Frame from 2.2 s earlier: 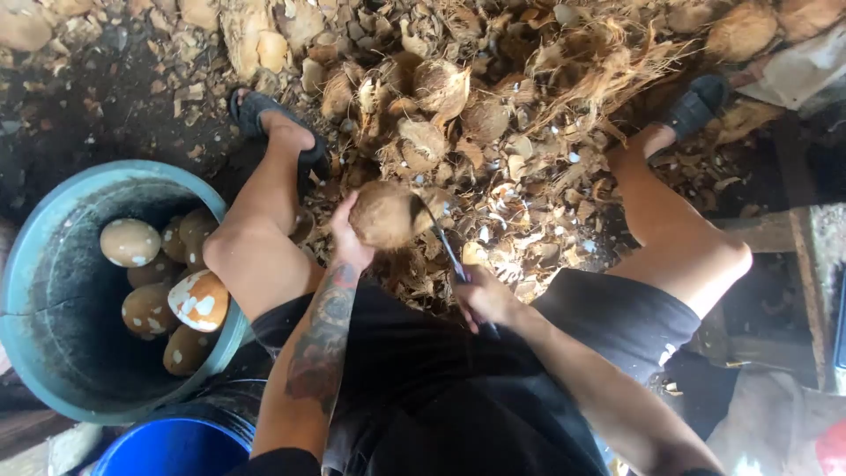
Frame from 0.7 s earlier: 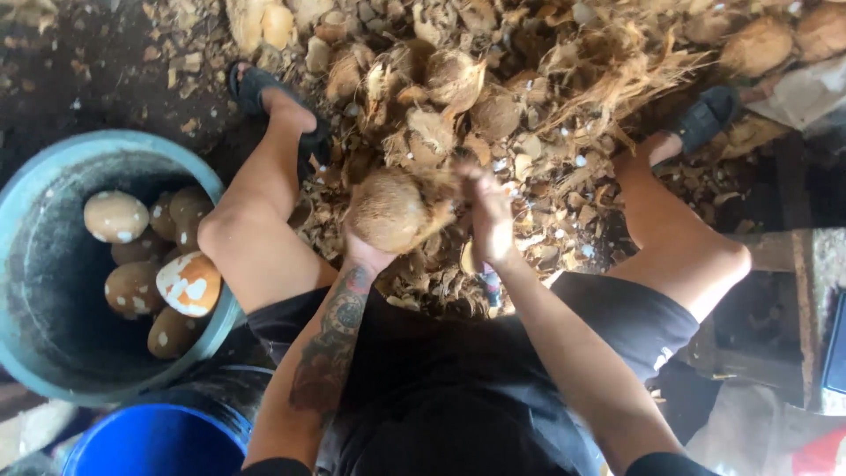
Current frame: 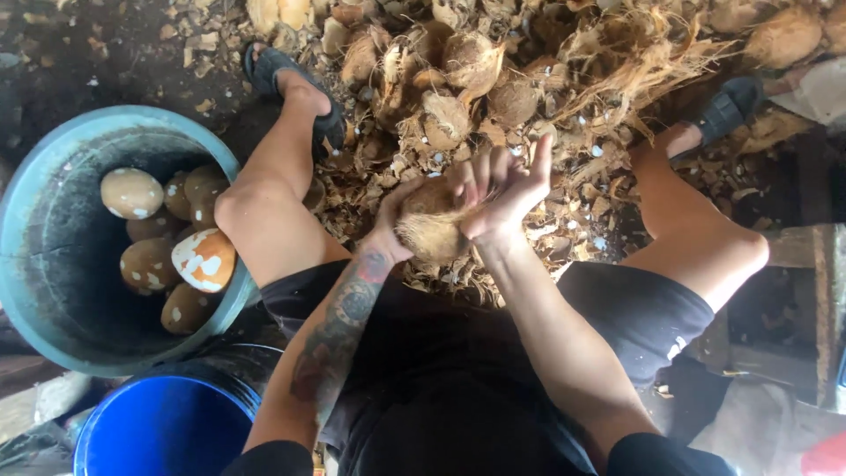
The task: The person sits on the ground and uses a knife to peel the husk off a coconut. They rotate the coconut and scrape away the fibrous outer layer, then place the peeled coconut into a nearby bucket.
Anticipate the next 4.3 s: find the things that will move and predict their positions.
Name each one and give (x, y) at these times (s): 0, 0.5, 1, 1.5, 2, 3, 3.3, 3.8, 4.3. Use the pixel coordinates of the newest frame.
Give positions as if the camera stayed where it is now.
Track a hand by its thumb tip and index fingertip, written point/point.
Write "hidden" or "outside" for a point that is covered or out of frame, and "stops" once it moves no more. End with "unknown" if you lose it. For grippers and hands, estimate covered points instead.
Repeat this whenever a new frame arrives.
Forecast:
brown coconut: (434, 222) (448, 257) (434, 246) (444, 224) (447, 233) (413, 167) (388, 195) (411, 181) (410, 195)
tuft of husk fibers: hidden (481, 214) (618, 142) hidden hidden hidden hidden hidden hidden
tuft of husk fibers: hidden hidden hidden hidden (471, 217) (698, 49) (637, 59) hidden hidden
left hand: (423, 177)/(446, 180) (468, 236)/(478, 217) (435, 246)/(467, 203) (429, 195)/(443, 198) (481, 266)/(490, 217) (400, 147)/(432, 118) (356, 173)/(382, 164) (382, 145)/(401, 157) (390, 159)/(406, 161)
right hand: (551, 139)/(508, 185) (525, 120)/(509, 171) (697, 84)/(647, 123) (424, 207)/(442, 246) (526, 139)/(509, 197) (686, 44)/(726, 56) (615, 68)/(670, 83) (626, 139)/(683, 122) (580, 162)/(597, 163)

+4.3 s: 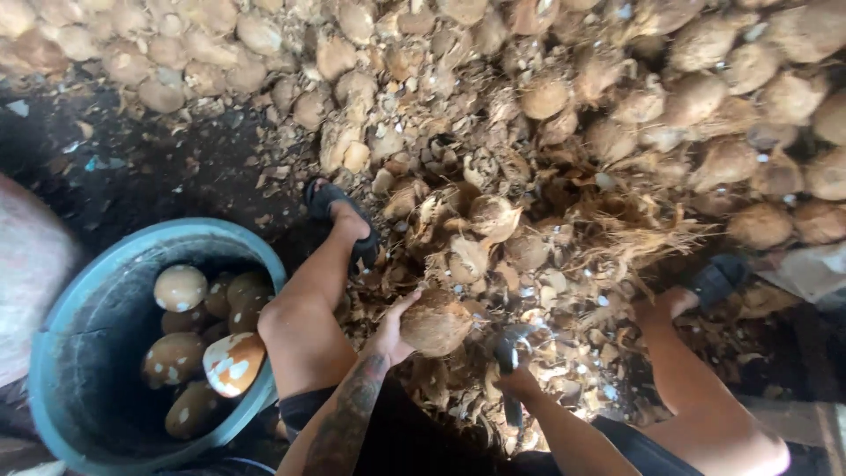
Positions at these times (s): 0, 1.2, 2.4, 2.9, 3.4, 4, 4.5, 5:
brown coconut: (435, 323) (429, 323) (421, 305) (426, 315) (434, 330) (423, 315) (427, 320) (427, 323)
curved knife with purple band: (508, 364) (472, 384) (525, 380) (485, 371) (476, 368) (511, 371) (513, 352) (487, 362)
left hand: (423, 289)/(434, 291) (416, 291)/(424, 298) (398, 284)/(410, 285) (404, 286)/(420, 289) (427, 298)/(427, 299) (407, 290)/(410, 292) (412, 294)/(420, 294) (413, 297)/(417, 295)
right hand: (589, 307)/(605, 309) (479, 446)/(479, 441) (499, 426)/(494, 424) (486, 439)/(491, 449) (483, 443)/(484, 451) (498, 430)/(501, 412) (508, 416)/(506, 421) (491, 427)/(496, 443)

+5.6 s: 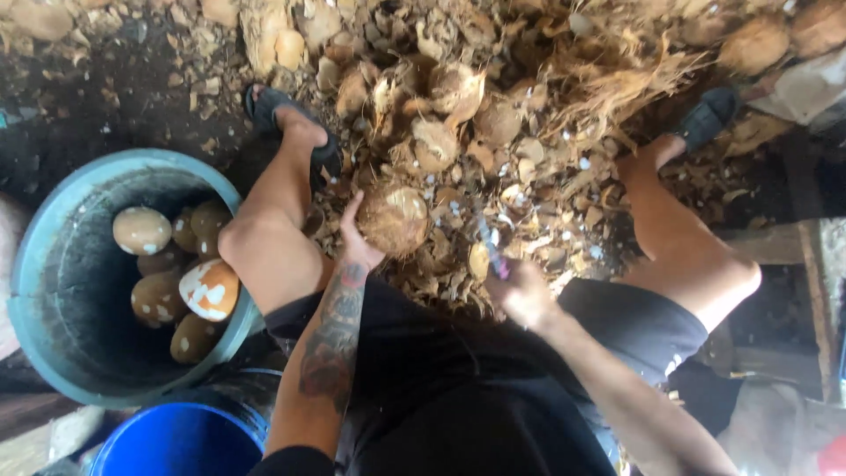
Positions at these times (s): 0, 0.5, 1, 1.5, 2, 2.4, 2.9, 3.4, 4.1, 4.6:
brown coconut: (393, 219) (393, 215) (382, 203) (397, 215) (393, 207) (393, 206) (398, 212) (397, 219) (396, 211) (400, 205)
curved knife with purple band: (486, 238) (460, 256) (494, 228) (457, 256) (461, 241) (444, 258) (491, 309) (634, 270) (439, 237) (448, 256)
left hand: (360, 183)/(386, 185) (364, 186)/(387, 182) (341, 179)/(381, 171) (377, 189)/(389, 195) (369, 181)/(388, 185) (377, 181)/(385, 187) (377, 187)/(387, 192) stops
right hand: (486, 289)/(489, 304) (473, 303)/(478, 316) (470, 331)/(471, 331) (460, 300)/(468, 316) (463, 286)/(464, 288) (459, 272)/(458, 295) (460, 291)/(457, 293) (477, 278)/(471, 277) (457, 293)/(457, 295) (456, 296)/(464, 301)

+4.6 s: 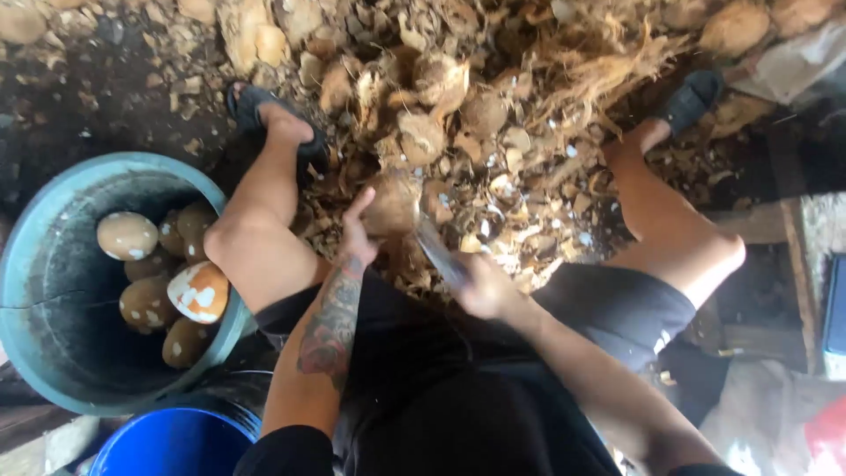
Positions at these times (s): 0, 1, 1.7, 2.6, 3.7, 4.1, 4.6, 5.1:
brown coconut: (391, 205) (388, 223) (389, 216) (389, 211) (386, 212) (384, 212) (380, 210) (390, 222)
curved knife with purple band: (440, 254) (488, 238) (676, 254) (568, 370) (575, 239) (461, 231) (664, 407) (483, 228)
left hand: (373, 190)/(382, 188) (354, 190)/(381, 195) (370, 189)/(381, 195) (364, 187)/(375, 193) (361, 186)/(377, 189) (340, 189)/(375, 183) (349, 185)/(378, 185) (361, 190)/(384, 190)
right hand: (450, 294)/(458, 298) (469, 303)/(470, 289) (474, 286)/(479, 282) (462, 291)/(464, 285) (473, 302)/(476, 310) (476, 286)/(478, 300) (501, 331)/(509, 335) (472, 271)/(473, 276)

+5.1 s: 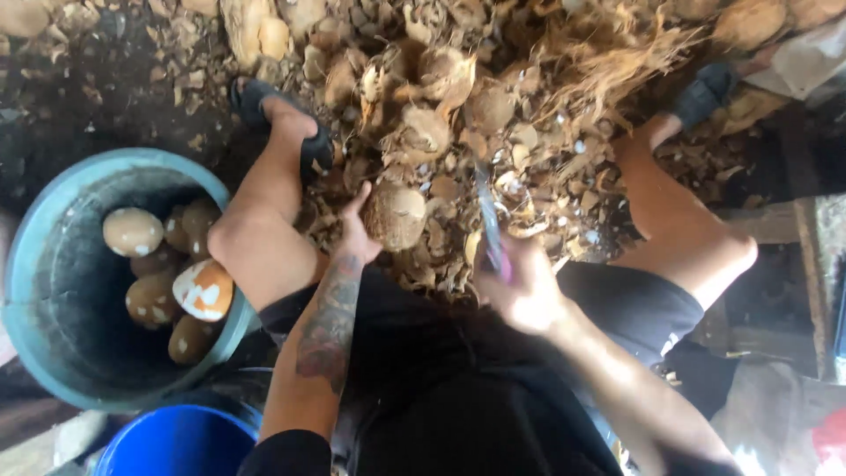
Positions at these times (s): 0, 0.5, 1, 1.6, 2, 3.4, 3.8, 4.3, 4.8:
brown coconut: (394, 216) (380, 213) (385, 204) (392, 203) (387, 208) (374, 205) (387, 200) (398, 210) (390, 207)
curved knife with purple band: (489, 222) (458, 220) (471, 242) (450, 244) (598, 344) (467, 232) (464, 258) (637, 234) (508, 207)
left hand: (365, 183)/(388, 183) (335, 181)/(368, 171) (340, 177)/(372, 174) (362, 181)/(375, 172) (360, 184)/(374, 187) (341, 161)/(365, 159) (350, 176)/(375, 174) (382, 181)/(370, 189) (366, 188)/(370, 181)
right hand: (478, 267)/(479, 272) (470, 278)/(476, 284) (470, 275)/(472, 273) (452, 282)/(457, 292) (460, 284)/(464, 285) (474, 279)/(473, 299) (453, 279)/(454, 284) (463, 279)/(469, 277) (473, 263)/(475, 268)

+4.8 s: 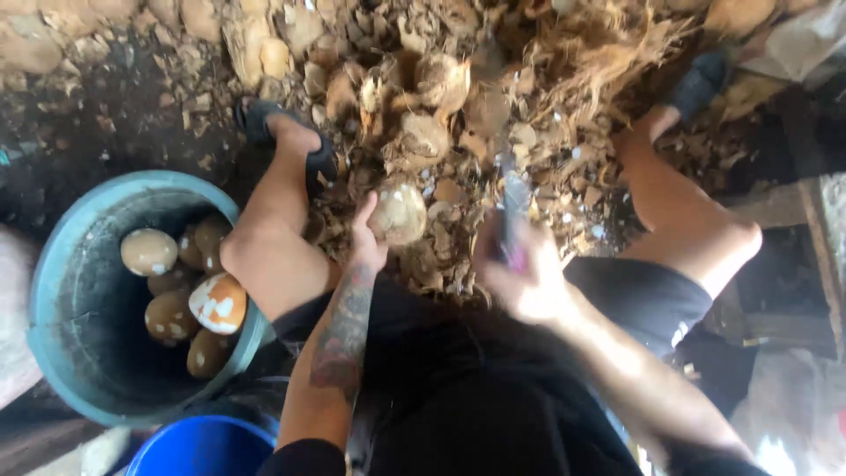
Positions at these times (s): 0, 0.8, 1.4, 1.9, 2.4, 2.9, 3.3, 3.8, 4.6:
curved knife with purple band: (510, 205) (464, 254) (460, 266) (559, 301) (441, 272) (639, 179) (461, 220) (450, 241) (463, 202)
left hand: (372, 197)/(376, 190) (367, 189)/(389, 192) (385, 188)/(396, 201) (380, 189)/(394, 194) (386, 192)/(392, 199) (373, 192)/(384, 190) (357, 190)/(372, 180) (374, 192)/(383, 189) (350, 184)/(383, 181)
right hand: (480, 261)/(482, 267) (463, 283)/(468, 287) (487, 304)/(478, 266) (477, 274)/(476, 265) (468, 289)/(481, 289) (499, 274)/(505, 281) (474, 270)/(482, 288) (456, 280)/(471, 301) (479, 283)/(484, 288)

